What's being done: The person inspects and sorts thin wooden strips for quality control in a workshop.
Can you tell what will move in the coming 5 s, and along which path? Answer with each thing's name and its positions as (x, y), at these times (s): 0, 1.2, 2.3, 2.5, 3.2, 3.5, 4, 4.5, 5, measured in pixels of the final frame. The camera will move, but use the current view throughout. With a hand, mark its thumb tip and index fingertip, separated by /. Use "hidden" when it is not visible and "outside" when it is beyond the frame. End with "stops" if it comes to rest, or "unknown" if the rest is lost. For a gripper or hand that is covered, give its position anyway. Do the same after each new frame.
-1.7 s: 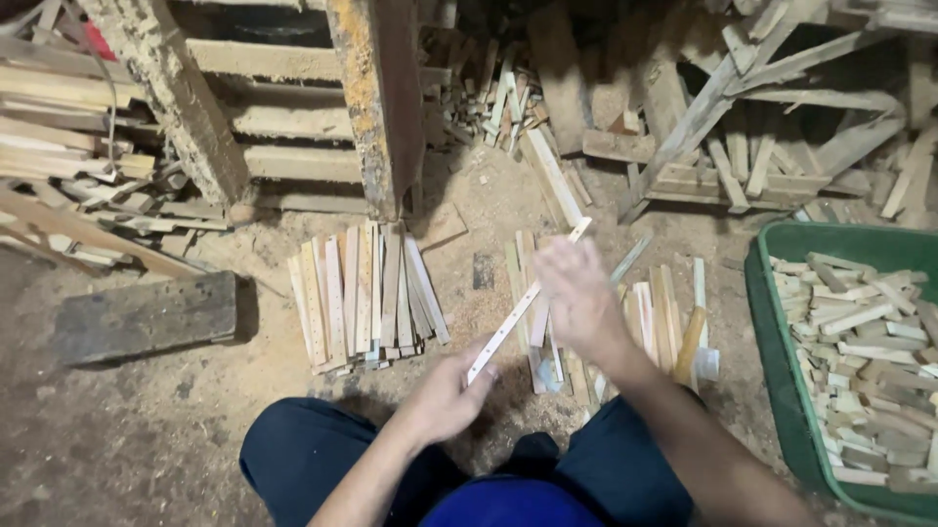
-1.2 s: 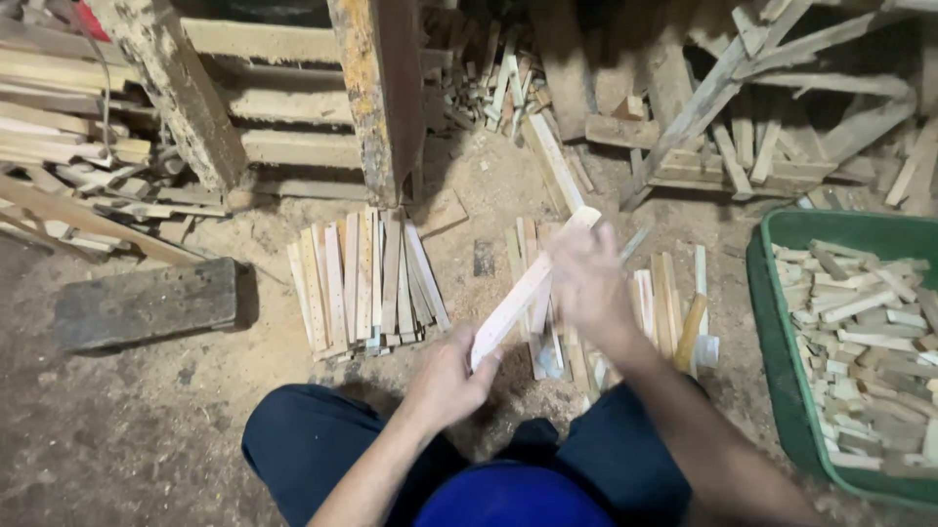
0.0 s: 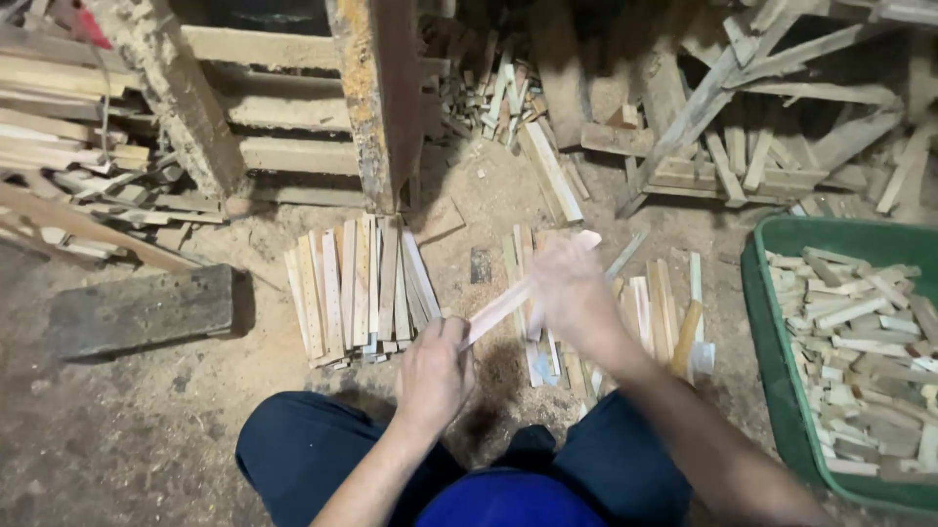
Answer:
pale pink wooden strip with holes: (520, 291) (417, 315) (533, 302) (535, 304) (524, 341) (532, 338) (530, 328) (519, 313) (510, 317)
left hand: (464, 348)/(465, 340) (485, 301)/(473, 288) (497, 385)/(497, 372) (498, 385)/(500, 371) (492, 362)/(498, 401) (503, 375)/(496, 410) (504, 366)/(496, 408) (484, 338)/(496, 384) (478, 345)/(484, 386)
right hand: (539, 271)/(526, 261) (534, 294)/(525, 295) (539, 300)/(525, 280) (544, 294)/(534, 272) (580, 256)/(574, 234) (557, 295)/(552, 273) (589, 246)/(595, 218) (527, 305)/(518, 280) (547, 264)/(545, 239)

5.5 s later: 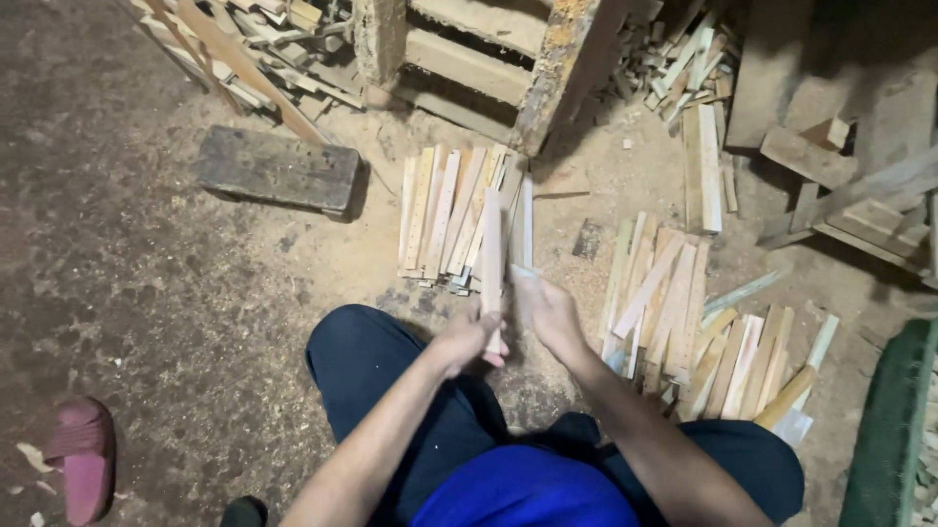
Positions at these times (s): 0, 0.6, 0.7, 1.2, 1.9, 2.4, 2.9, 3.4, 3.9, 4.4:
pale pink wooden strip with holes: (492, 274) (448, 204) (450, 213) stops
pale pink wooden strip with holes: (671, 303) (671, 303) (671, 303) (671, 303) (671, 303) (671, 303) (651, 292) (649, 248) (671, 281) (662, 294)
small folded piece of sandpaper: (525, 277) (494, 266) (506, 267) (582, 277) (645, 322) (652, 321) (624, 326) (623, 324) (686, 292) (696, 294)
left hand: (496, 311)/(497, 310) (465, 262)/(456, 268) (484, 257)/(477, 263) (563, 270)/(571, 267) (648, 300)/(646, 300) (664, 283)/(648, 266) (611, 282)/(607, 276) (650, 296)/(642, 296) (648, 302)/(653, 313) (618, 340)/(620, 342)
right hand: (514, 277)/(511, 268) (490, 252)/(492, 256) (516, 247)/(512, 255) (588, 282)/(582, 277) (641, 306)/(639, 306) (661, 307)/(670, 310) (630, 324)/(636, 335) (624, 301)/(628, 303) (710, 291)/(701, 287) (719, 276)/(714, 274)

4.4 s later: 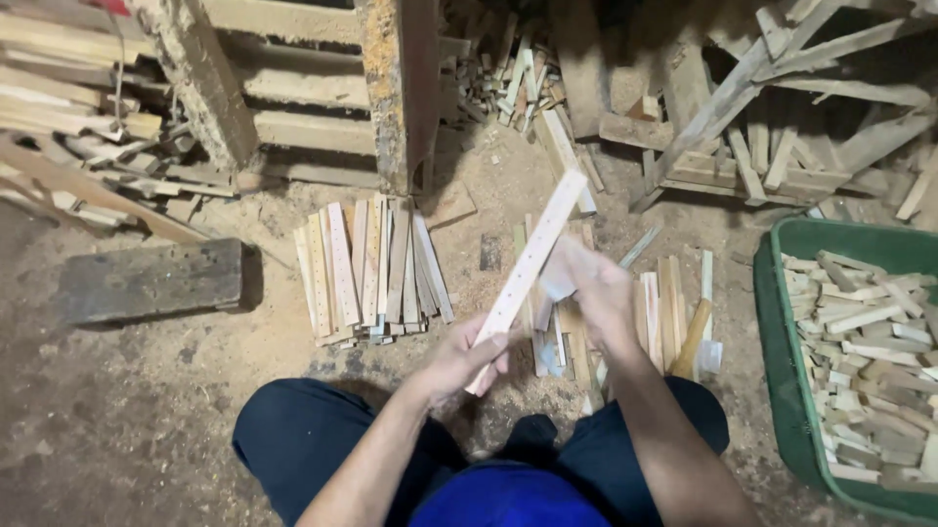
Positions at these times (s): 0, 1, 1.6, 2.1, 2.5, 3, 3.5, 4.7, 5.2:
pale pink wooden strip with holes: (526, 280) (550, 282) (542, 289) (544, 295) (546, 292) (538, 286) (534, 292) (520, 285) (528, 304)
small folded piece of sandpaper: (561, 271) hidden hidden hidden hidden (560, 256) hidden (512, 305) (537, 280)
left hand: (504, 333)/(509, 334) (519, 365)/(517, 354) (512, 374)/(517, 353) (514, 378)/(521, 353) (513, 372)/(522, 353) (505, 363)/(515, 340) (494, 336)/(504, 361) (486, 321)/(512, 350) (489, 337)/(508, 374)
right hand: (571, 250)/(571, 249) (526, 277)/(526, 270) (542, 276)/(533, 255) (588, 227)/(596, 195) (591, 224)/(601, 194) (558, 268)/(551, 240) (568, 249)/(570, 224) (522, 324)/(514, 287) (558, 262)/(546, 248)

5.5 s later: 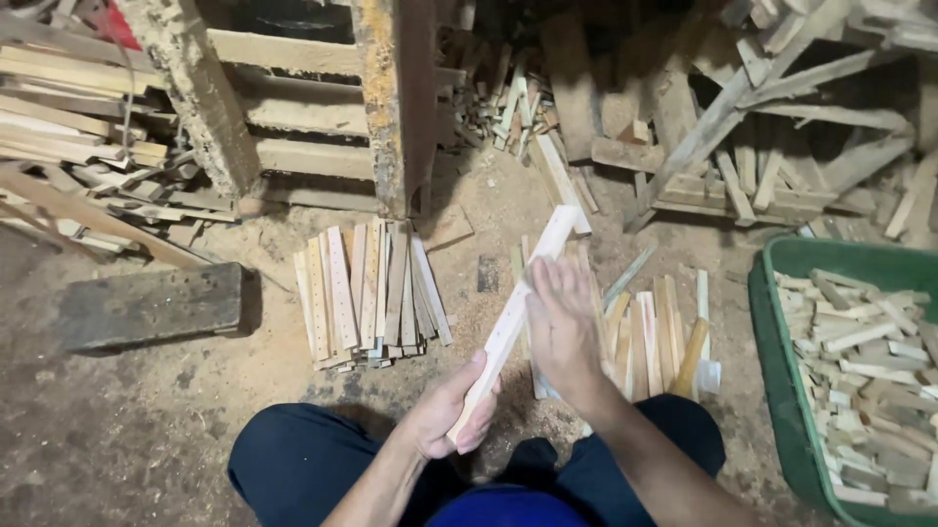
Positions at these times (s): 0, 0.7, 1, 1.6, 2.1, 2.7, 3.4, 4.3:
pale pink wooden strip with holes: (513, 321) (515, 318) (508, 312) (509, 301) (499, 293) (506, 300) (519, 282) (526, 298)
small folded piece of sandpaper: (533, 278) hidden hidden hidden (495, 313) (498, 325) (501, 321) (523, 287)
left hand: (476, 354)/(496, 391) (479, 356)/(496, 395) (474, 343)/(493, 380) (478, 335)/(499, 369) (470, 328)/(501, 358) (492, 332)/(511, 341) (491, 352)/(490, 316) (498, 384)/(499, 332)
right hand: (534, 301)/(533, 265) (550, 269)/(559, 231) (526, 291)/(538, 248) (530, 272)/(533, 236) (496, 334)/(503, 290) (493, 340)/(500, 300) (503, 334)/(502, 294) (517, 298)/(510, 276)

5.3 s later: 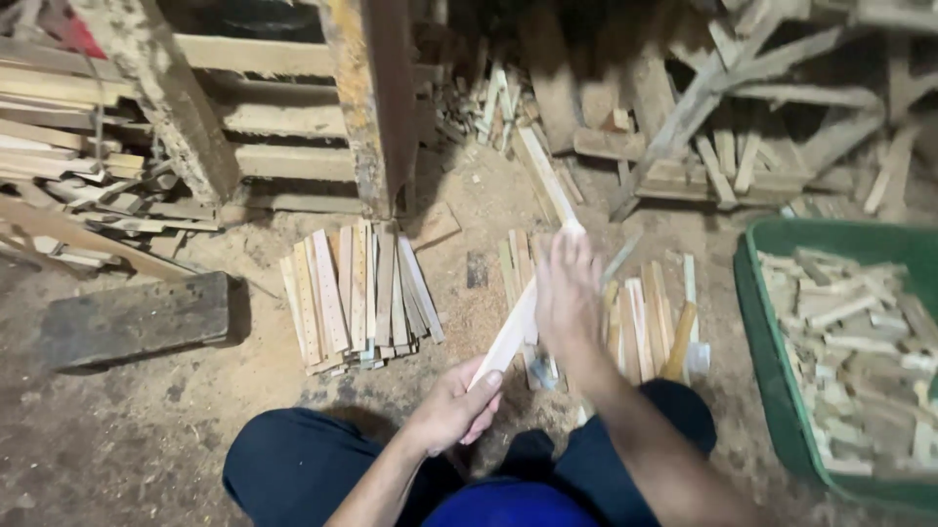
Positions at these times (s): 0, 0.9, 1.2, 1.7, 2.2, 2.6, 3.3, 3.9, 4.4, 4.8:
pale pink wooden strip with holes: (523, 313) (522, 309) (515, 298) (520, 295) (514, 300) (510, 303) (507, 313) (508, 314) (504, 315) (502, 301)
small folded piece of sandpaper: hidden (561, 231) (517, 306) (507, 317) (497, 328) (498, 318) (520, 282) hidden hidden hidden
left hand: (496, 375)/(498, 390) (494, 375)/(494, 393) (492, 363)/(493, 380) (493, 348)/(497, 382) (480, 341)/(496, 373) (474, 342)/(489, 378) (473, 346)/(503, 362) (474, 346)/(512, 368) (471, 352)/(498, 383) (471, 339)/(497, 374)
right hand: (543, 267)/(547, 238) (559, 246)/(566, 216) (514, 311)/(508, 290) (526, 271)/(534, 237) (495, 344)/(498, 307) (500, 334)/(493, 312) (520, 298)/(515, 278) (563, 230)/(572, 198) (534, 267)/(544, 231) (516, 312)/(520, 272)

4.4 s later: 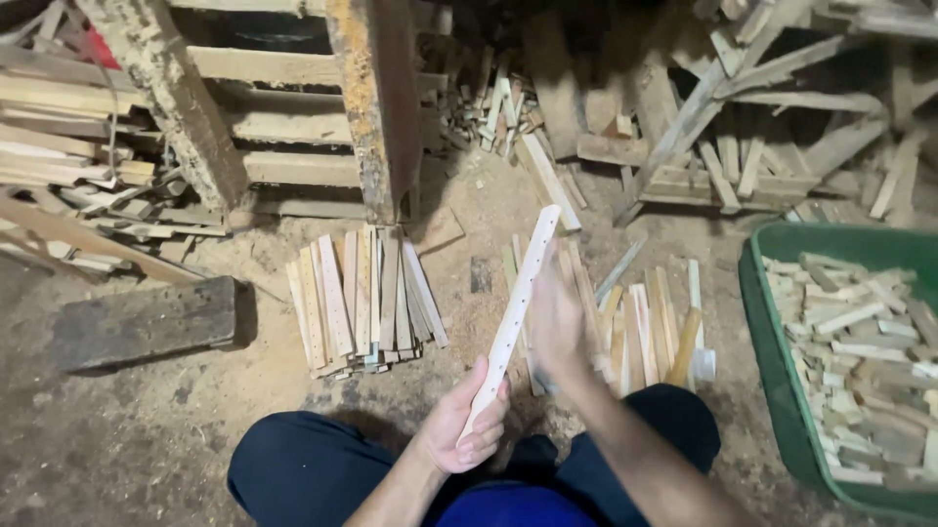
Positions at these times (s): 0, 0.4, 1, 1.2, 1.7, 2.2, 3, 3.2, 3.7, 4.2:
pale pink wooden strip with holes: (509, 325) (506, 311) (516, 320) (514, 315) (534, 304) (547, 323) (500, 287) (518, 291) (530, 301) (526, 311)
left hand: (476, 361)/(502, 393) (475, 348)/(501, 384) (485, 351)/(513, 388) (484, 347)/(516, 379) (504, 374)/(504, 342) (495, 391)/(497, 360) (506, 367)/(496, 342) (499, 376)/(498, 365) (496, 386)/(503, 347) (499, 391)/(508, 350)
right hand: (539, 278)/(549, 242) (521, 322)/(526, 282) (535, 291)/(526, 266) (520, 327)/(532, 286) (530, 294)/(520, 281) (600, 234)/(601, 215) (555, 302)/(559, 271) (493, 357)/(473, 335) (540, 296)/(530, 274) (543, 255)/(549, 224)

